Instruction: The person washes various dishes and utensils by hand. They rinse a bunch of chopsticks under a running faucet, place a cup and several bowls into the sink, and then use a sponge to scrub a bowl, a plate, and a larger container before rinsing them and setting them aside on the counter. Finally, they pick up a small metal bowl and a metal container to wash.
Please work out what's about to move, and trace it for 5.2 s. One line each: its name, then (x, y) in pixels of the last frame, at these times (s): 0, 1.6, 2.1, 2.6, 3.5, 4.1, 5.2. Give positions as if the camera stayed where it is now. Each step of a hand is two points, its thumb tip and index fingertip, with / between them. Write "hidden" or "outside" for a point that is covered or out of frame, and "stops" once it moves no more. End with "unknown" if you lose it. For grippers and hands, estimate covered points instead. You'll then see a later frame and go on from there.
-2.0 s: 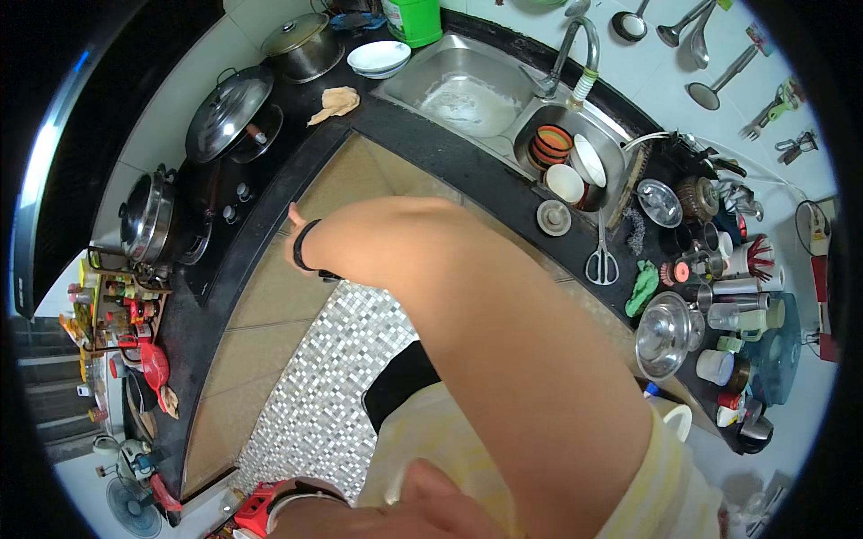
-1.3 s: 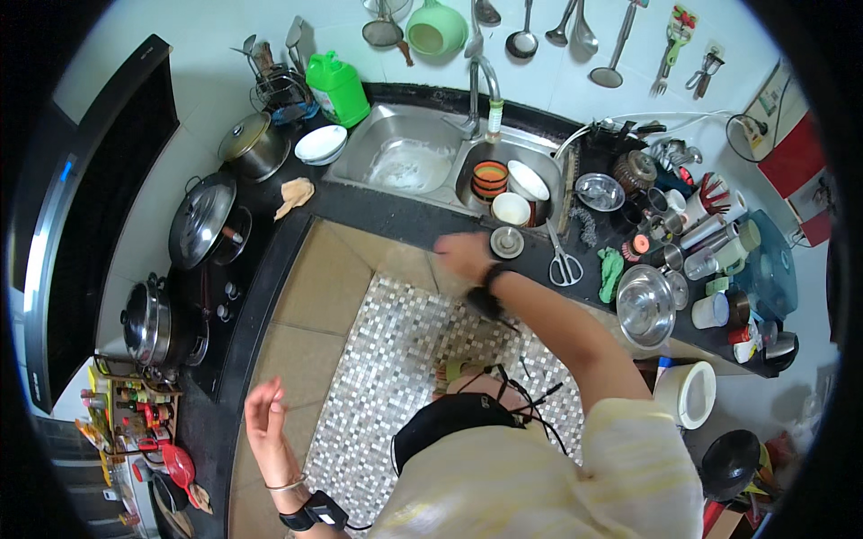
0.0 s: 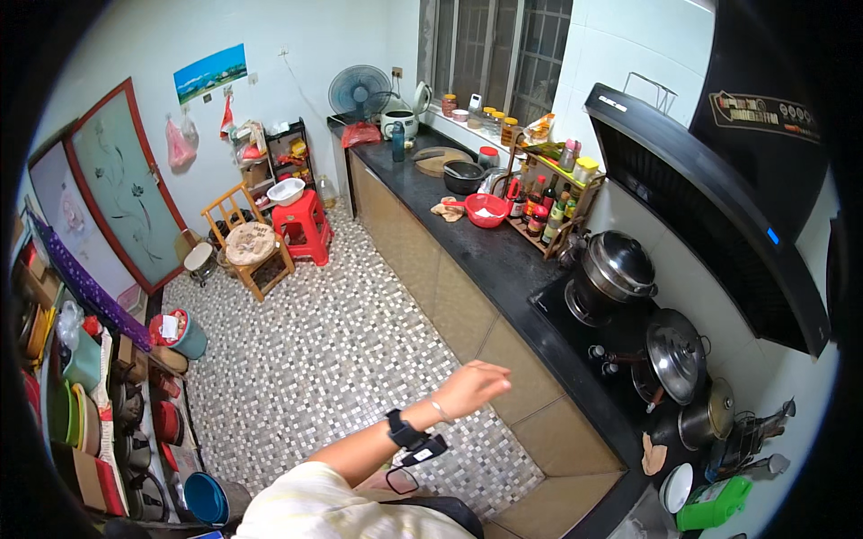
white floral bowl: (677, 486) (681, 471) (673, 517) (678, 475) (687, 471) stops
white bowl with red flowers: hidden hidden (677, 473) (692, 447) (688, 459) stops
left hand: (508, 392)/(508, 386) (657, 441)/(657, 441) (663, 476)/(659, 481) (676, 450)/(673, 454) (678, 452)/(671, 455) (655, 528)/(654, 528) outside
right hand: outside (665, 484)/(658, 481) (652, 538)/(644, 538) (664, 489)/(655, 491) outside outside outside

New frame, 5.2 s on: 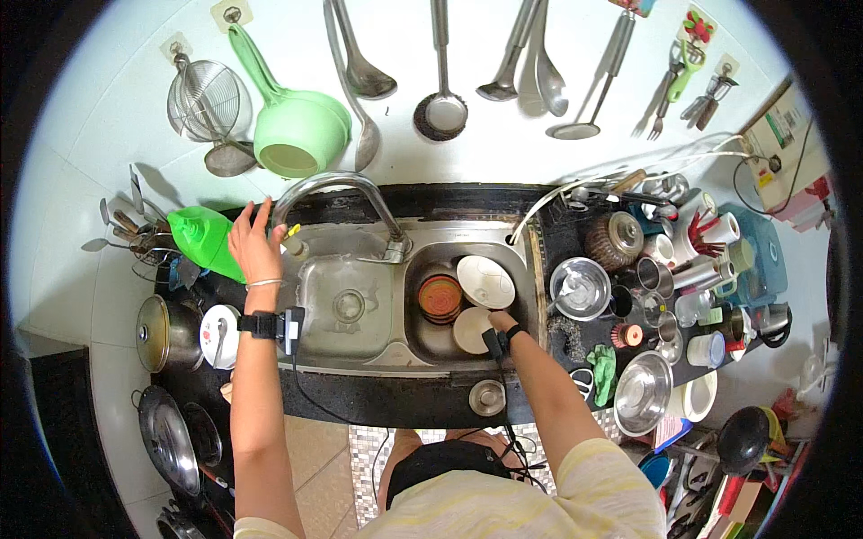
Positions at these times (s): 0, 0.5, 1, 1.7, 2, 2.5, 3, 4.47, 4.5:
curved metal faucet spout: (321, 181) (304, 204) stops
bunch of reddish-brown chopsticks: hidden hidden hidden hidden (479, 340) (420, 305) (350, 257) (335, 293) (332, 295)
small cream bowl: (473, 330) (444, 338) (434, 336) stops
metal faucet lever: (378, 259) (378, 259) (378, 259) (378, 259) (378, 259) (378, 259) (376, 247) (377, 282) (377, 282)
left hand: (280, 232)/(269, 204) (307, 392)/(287, 376) (305, 416)/(290, 400) (305, 424)/(288, 409) (300, 426)/(284, 410) (300, 424)/(295, 410) (309, 415)/(310, 404) (324, 281)/(335, 280) (323, 284)/(332, 285)
right hand: (484, 321)/(487, 327) (465, 339)/(472, 339) (476, 326)/(497, 321) (478, 329)/(485, 333) (475, 336)/(475, 343) (422, 338)/(428, 340) (378, 270)/(369, 242) (341, 330)/(346, 318) (341, 331)/(346, 321)

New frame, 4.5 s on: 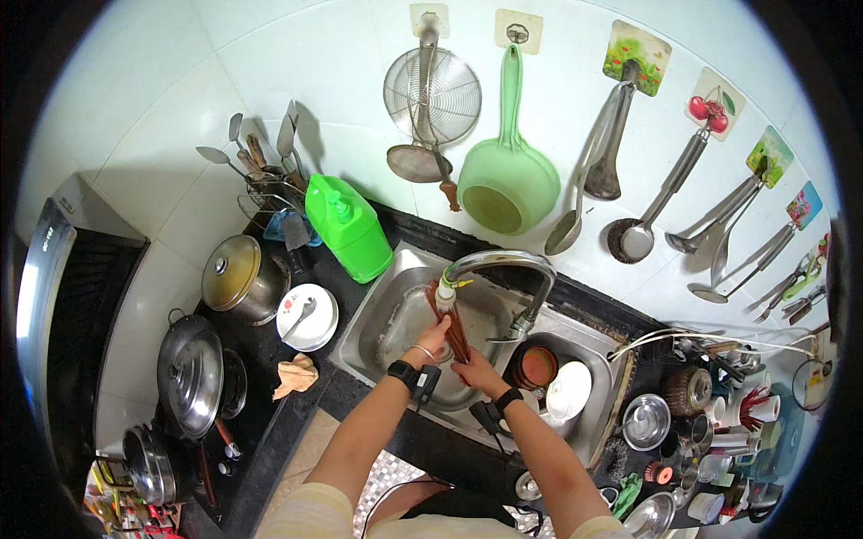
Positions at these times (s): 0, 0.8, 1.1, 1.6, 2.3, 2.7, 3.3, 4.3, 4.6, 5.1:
bunch of reddish-brown chopsticks: (452, 329) (459, 340) (455, 354) (464, 369) (438, 337) (416, 319) (422, 304) (448, 345) (457, 356) (457, 363)
left hand: (447, 315)/(451, 318) (432, 284)/(455, 286) (442, 333)/(459, 334) (453, 349)/(467, 345) (438, 321)/(437, 320) (415, 304)/(413, 304) (419, 291)/(416, 290) (463, 352)/(469, 353) (463, 356)/(469, 354) (456, 363)/(472, 359)
right hand: (451, 367)/(458, 359) (463, 374)/(468, 368) (454, 385)/(459, 380) (477, 393)/(471, 392) (478, 366)/(461, 367) (480, 362)/(470, 361) (473, 355)/(483, 341) (462, 380)/(472, 365) (466, 380)/(469, 364) (471, 383)/(473, 374)

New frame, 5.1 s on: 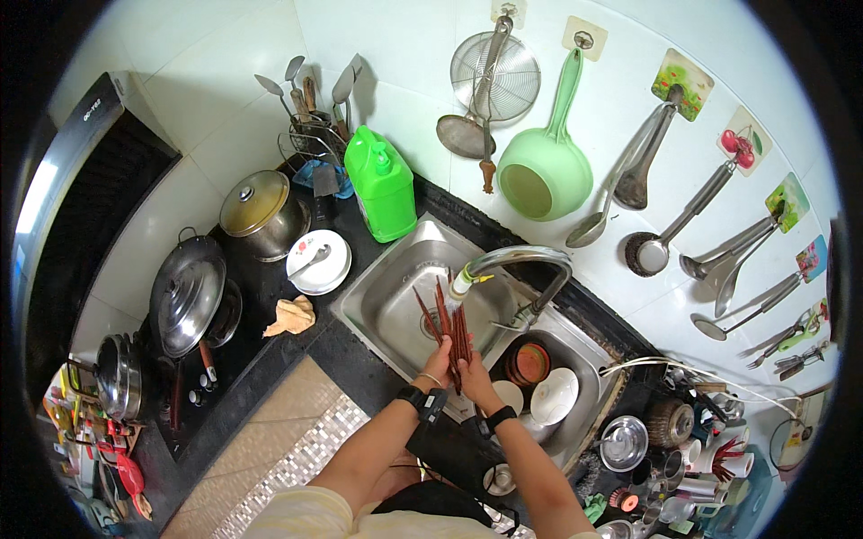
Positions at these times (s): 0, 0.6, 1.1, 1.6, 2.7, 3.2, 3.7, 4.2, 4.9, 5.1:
bunch of reddish-brown chopsticks: (453, 337) (451, 329) (453, 327) (464, 329) (456, 350) (444, 346) (444, 322) (452, 336) (449, 328) (459, 335)
left hand: (452, 336)/(468, 336) (462, 328)/(460, 327) (464, 341)/(459, 332) (461, 335)/(473, 340) (438, 349)/(416, 320) (423, 328)/(431, 323) (451, 333)/(451, 343) (457, 349)/(463, 352) (455, 334)/(458, 341) (462, 343)/(464, 351)
right hand: (462, 360)/(466, 352) (481, 358)/(474, 357) (470, 348)/(462, 351) (464, 361)/(473, 349) (463, 383)/(463, 381) (475, 359)/(460, 368) (467, 345)/(462, 351) (452, 334)/(447, 340) (493, 333)/(494, 331) (496, 333)/(495, 327)

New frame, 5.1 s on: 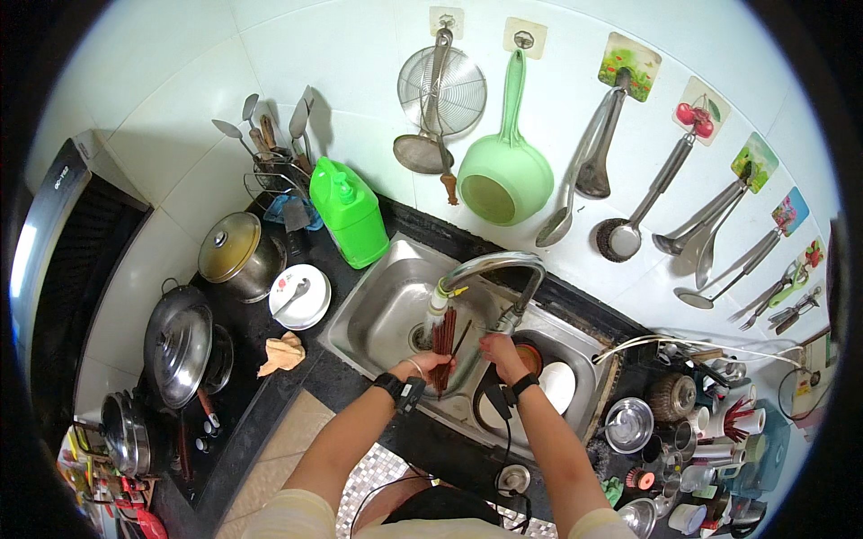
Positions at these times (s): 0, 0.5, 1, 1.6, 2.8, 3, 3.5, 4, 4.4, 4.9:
bunch of reddish-brown chopsticks: (444, 349) (427, 377) (442, 384) (435, 381) (467, 380) (493, 389) (627, 425) (656, 516) (652, 507) (627, 530)
metal faucet lever: (491, 331) (494, 306) stops
left hand: (448, 357)/(451, 364) (434, 386)/(436, 391) (416, 348)/(425, 374) (402, 361)/(443, 367) (422, 336)/(464, 355) (431, 336)/(468, 358) (554, 451)/(576, 464) (621, 526)/(631, 522) outside/(610, 523) outside/(558, 529)
right hand: (480, 341)/(478, 335) (466, 366)/(442, 333) (473, 375)/(469, 364) (463, 398)/(468, 390) (492, 402)/(500, 391) (500, 409)/(507, 401) (584, 470)/(595, 446) outside/(633, 524) (603, 538)/(599, 531) (637, 531)/(626, 532)

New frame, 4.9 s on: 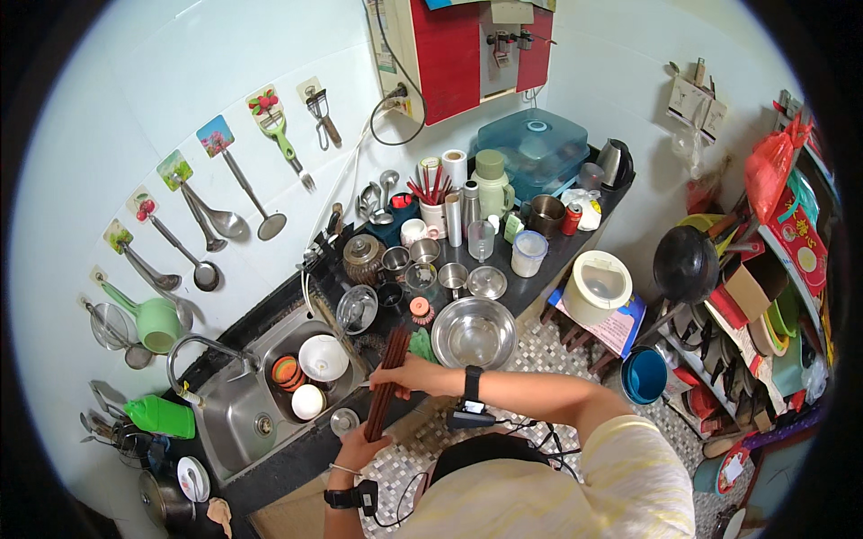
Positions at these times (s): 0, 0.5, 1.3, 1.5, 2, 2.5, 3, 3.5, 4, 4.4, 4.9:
bunch of reddish-brown chopsticks: (386, 384) (435, 235) (445, 169) (432, 178) (431, 188) (418, 177) (429, 182) (439, 187) stops
left hand: (391, 439)/(380, 434) (360, 413)/(357, 415) (410, 465)/(404, 465) (417, 456)/(411, 456) (422, 457)/(415, 455) (428, 472)/(421, 471) (422, 443)/(410, 445) (430, 402)/(424, 397) (458, 420)/(452, 416) (489, 402)/(480, 400) (510, 382)/(500, 385)
right hand: (374, 379)/(379, 387) (434, 213)/(432, 222) (441, 157)/(449, 155) (431, 169)/(439, 166) (436, 195)/(432, 174) (413, 189)/(419, 150) (413, 182)/(414, 153) (552, 241)/(548, 232) (572, 228)/(580, 200) (571, 236)/(570, 215) (579, 238)/(575, 210)

